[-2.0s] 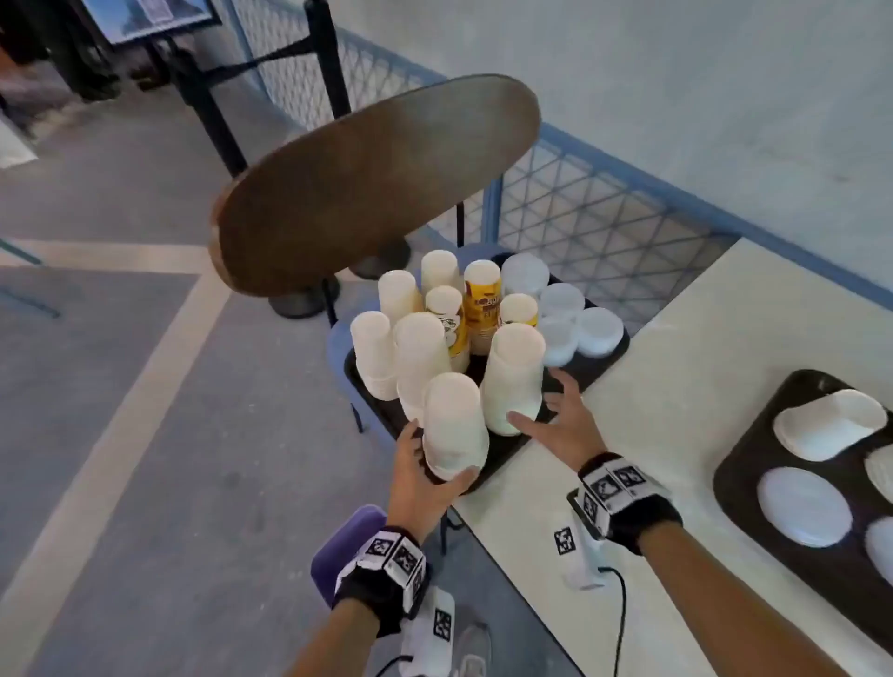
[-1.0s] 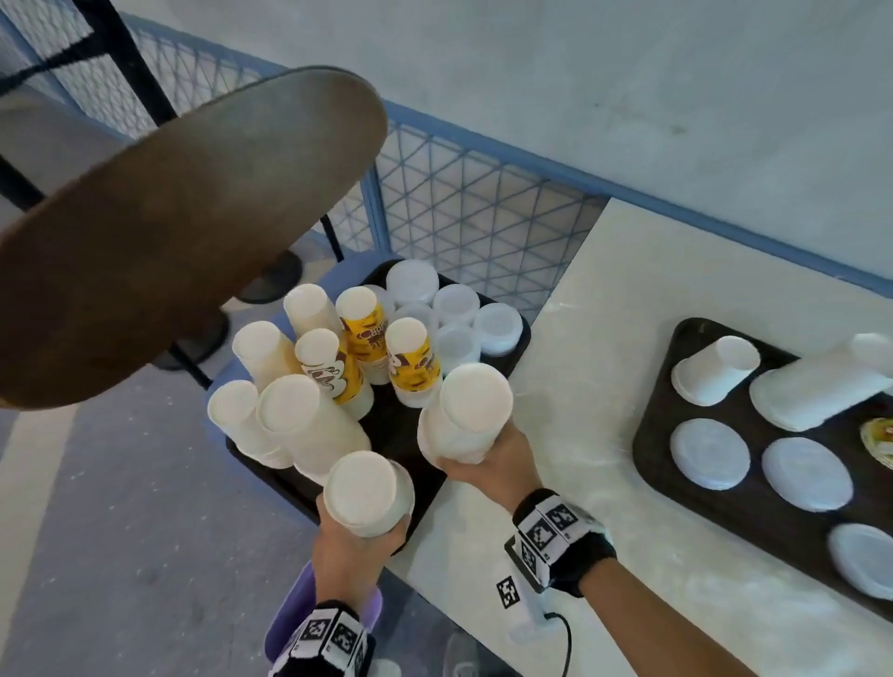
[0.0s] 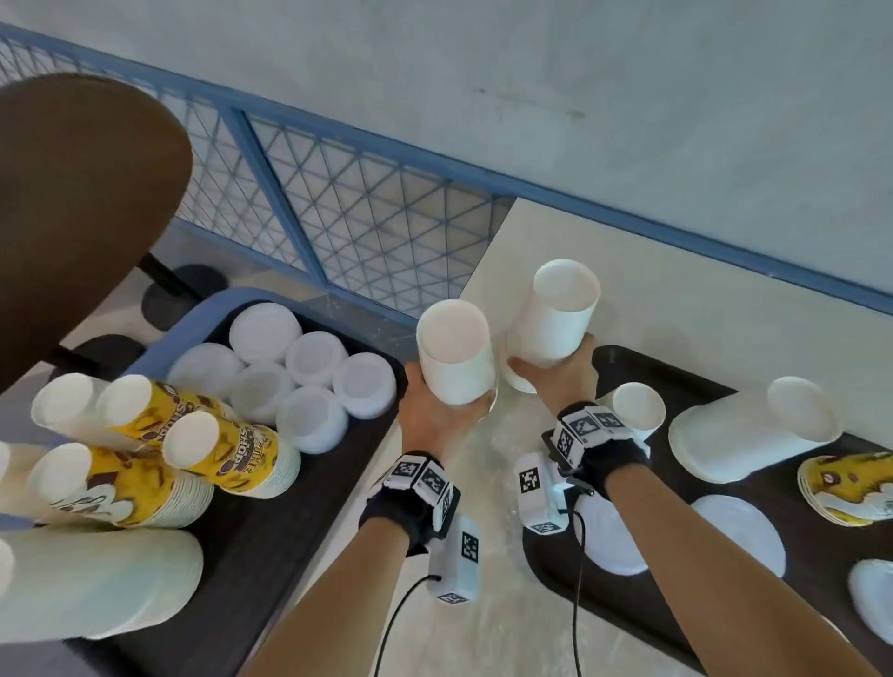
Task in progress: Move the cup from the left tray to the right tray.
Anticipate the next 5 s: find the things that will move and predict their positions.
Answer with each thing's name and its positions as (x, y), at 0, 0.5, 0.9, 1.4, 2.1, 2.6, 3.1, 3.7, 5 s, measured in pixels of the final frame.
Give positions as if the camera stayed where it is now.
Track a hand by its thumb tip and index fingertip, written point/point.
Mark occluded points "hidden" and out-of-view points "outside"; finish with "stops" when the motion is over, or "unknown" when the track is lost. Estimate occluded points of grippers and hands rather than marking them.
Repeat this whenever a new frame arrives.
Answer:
tall white cup stack: (91, 581) (91, 581) (91, 581) (72, 577) (96, 593) (113, 599) (316, 484) (416, 441) (408, 447)
yellow printed cup stack: (232, 455) (232, 455) (232, 455) (230, 454) (247, 503) (268, 521) (502, 451) (511, 442) (504, 448)
yellow printed cup stack: (119, 487) (119, 487) (119, 487) (119, 487) (119, 487) (119, 487) (119, 487) (119, 487) (85, 495)
yellow printed cup stack: (156, 410) (156, 410) (156, 410) (156, 410) (156, 410) (156, 410) (156, 410) (156, 410) (141, 429)
left hand: (492, 390)/(431, 363) (462, 427)/(411, 381) (236, 614)/(227, 599) (145, 597)/(59, 583) (174, 623)/(96, 569) (190, 618)/(110, 585) (376, 540)/(326, 464) (451, 494)/(392, 425) (110, 508)/(42, 483)
right hand: (511, 358)/(569, 335) (523, 385)/(593, 354) (305, 518)/(308, 493) (200, 489)/(262, 409) (215, 549)/(277, 458) (237, 563)/(288, 492) (461, 470)/(516, 435) (470, 465)/(539, 431) (133, 442)/(175, 372)

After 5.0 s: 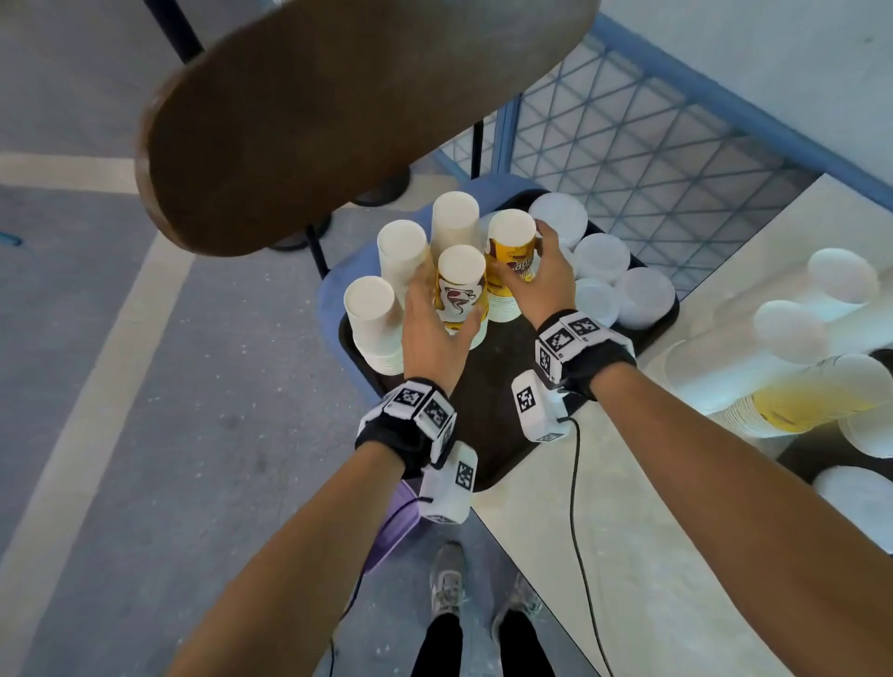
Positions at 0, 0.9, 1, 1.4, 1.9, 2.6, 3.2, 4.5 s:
yellow printed cup stack: (460, 289) (449, 372) (449, 373) (473, 372) (666, 412) (692, 421) stops
yellow printed cup stack: (511, 255) (516, 347) (514, 349) (621, 414) (786, 455) (785, 447) stops
small white cup stack: (375, 322) (375, 322) (375, 322) (375, 322) (375, 322) (375, 322) (380, 322) (423, 349)
small white cup stack: (403, 257) (403, 257) (403, 257) (403, 257) (403, 257) (403, 257) (408, 269) (502, 332)
left hand: (480, 306)/(431, 268) (483, 404)/(434, 353) (478, 402)/(432, 356) (512, 404)/(466, 358) (685, 457)/(646, 392) (553, 434)/(542, 400) (404, 345)/(345, 309) (449, 382)/(403, 330)
right hand: (492, 264)/(532, 221) (482, 377)/(532, 330) (482, 376)/(532, 332) (569, 431)/(600, 397) (705, 453)/(774, 440) (607, 504)/(619, 497) (402, 264)/(426, 214) (467, 371)/(522, 311)

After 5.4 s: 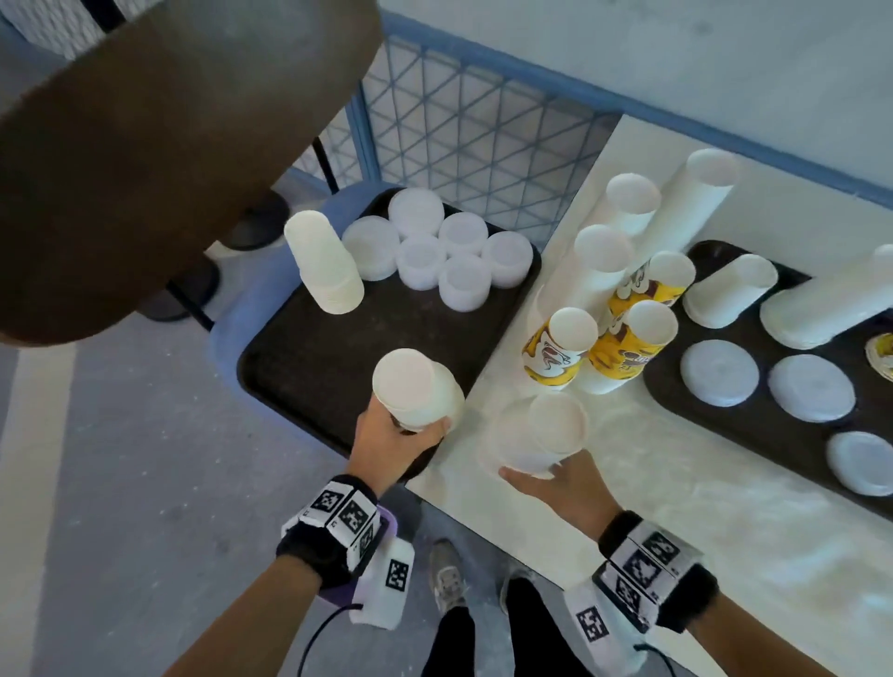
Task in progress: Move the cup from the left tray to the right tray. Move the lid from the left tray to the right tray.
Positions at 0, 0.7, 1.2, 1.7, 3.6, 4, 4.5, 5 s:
small white cup stack: (416, 391) (532, 410) stops
small white cup stack: (537, 433) (620, 413) stops
small white cup stack: (324, 261) (324, 261) (324, 261) hidden hidden hidden (717, 440) (717, 440)
left hand: (443, 425)/(407, 380) (555, 441)/(513, 383) (462, 412)/(450, 365) unknown
right hand: (497, 476)/(519, 432) (577, 435)/(635, 399) (587, 460)/(642, 407) unknown

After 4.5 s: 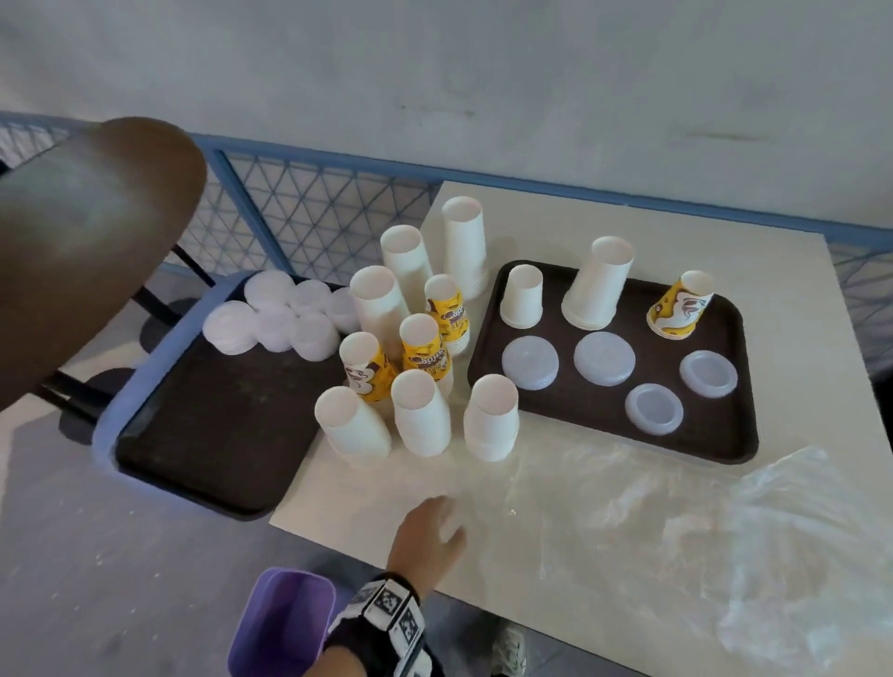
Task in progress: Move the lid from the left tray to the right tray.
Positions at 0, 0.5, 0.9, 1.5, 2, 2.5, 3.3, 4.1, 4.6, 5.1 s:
small white lid stack: (276, 328) (276, 328) (276, 328) (274, 330) (228, 419) (226, 436) (218, 456) (222, 254) (595, 424) (571, 460)
small white lid stack: (314, 336) (314, 336) (314, 336) (313, 335) (273, 417) (273, 437) (266, 452) (322, 300) (657, 451) (621, 474)

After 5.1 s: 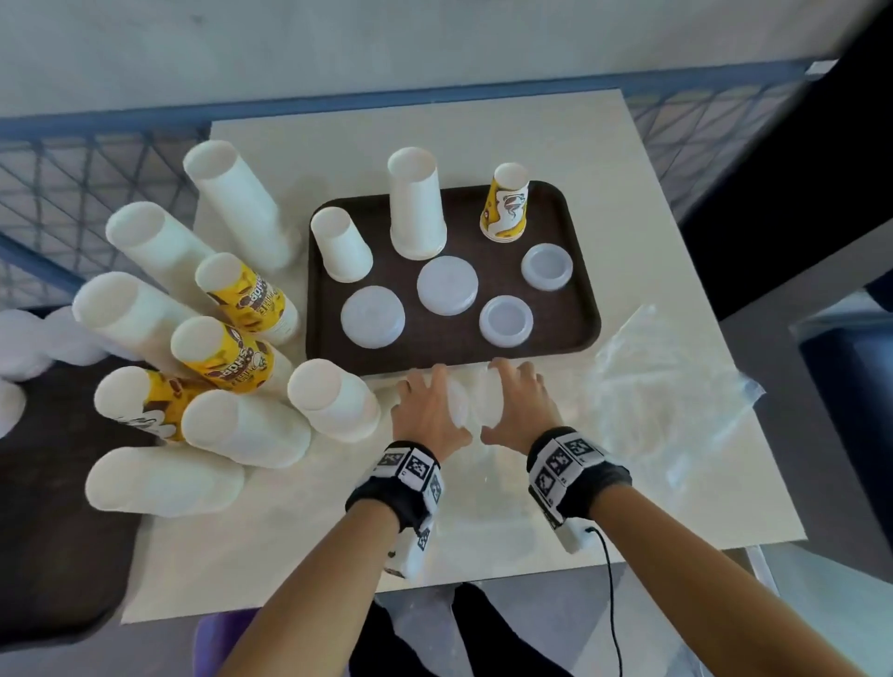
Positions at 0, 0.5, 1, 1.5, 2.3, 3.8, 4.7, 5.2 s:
small white lid stack: (73, 336) (73, 336) (73, 336) (73, 336) (75, 329) (21, 515) outside outside
small white lid stack: (122, 330) (122, 330) (122, 330) (122, 330) (117, 323) (69, 486) (12, 505) outside
left hand: (465, 434)/(442, 375) (465, 434)/(435, 372) (283, 394)/(284, 361) outside (79, 346)/(80, 297) (39, 543)/(10, 483) outside outside
right hand: (481, 433)/(492, 367) (481, 439)/(501, 361) (274, 339)/(278, 289) outside (96, 359)/(115, 314) (64, 531)/(71, 457) (9, 557)/(19, 473) outside

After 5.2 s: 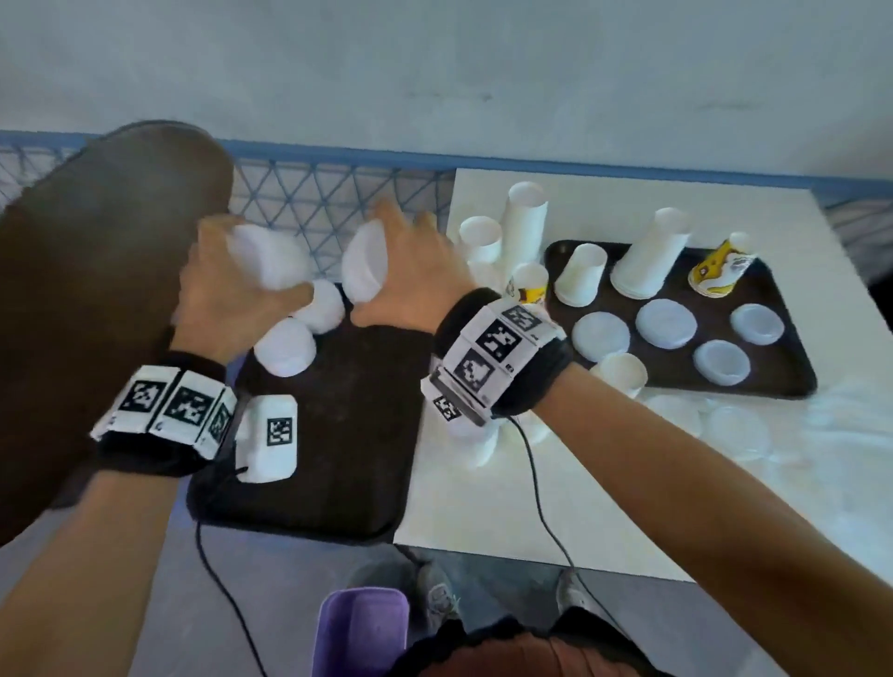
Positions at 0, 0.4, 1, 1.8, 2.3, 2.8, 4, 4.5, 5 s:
small white lid stack: (271, 260) (684, 307) (684, 483) (674, 479) (691, 483) hidden hidden hidden hidden
small white lid stack: (366, 261) (773, 335) (746, 496) (738, 489) (759, 492) hidden hidden hidden hidden
wide white lid stack: (285, 346) (285, 346) (285, 346) (285, 346) (285, 346) (285, 346) (302, 345) (293, 419) (292, 437)
wide white lid stack: (321, 306) (321, 306) (321, 306) (321, 306) (321, 306) (321, 306) (314, 304) (316, 361) (318, 376)
left hand: (319, 286)/(250, 235) (700, 358)/(679, 262) (707, 520)/(670, 456) (706, 511)/(657, 449) (712, 512)/(665, 442) (506, 337)/(491, 325) (312, 355)/(284, 311) (303, 432)/(284, 388) (305, 459)/(274, 398)
right hand: (354, 319)/(375, 221) (757, 384)/(777, 297) (724, 526)/(742, 471) (706, 512)/(744, 435) (745, 503)/(768, 440) (521, 347)/(516, 328) (312, 331)/(300, 283) (312, 396)/(301, 339) (310, 413)/(304, 345)

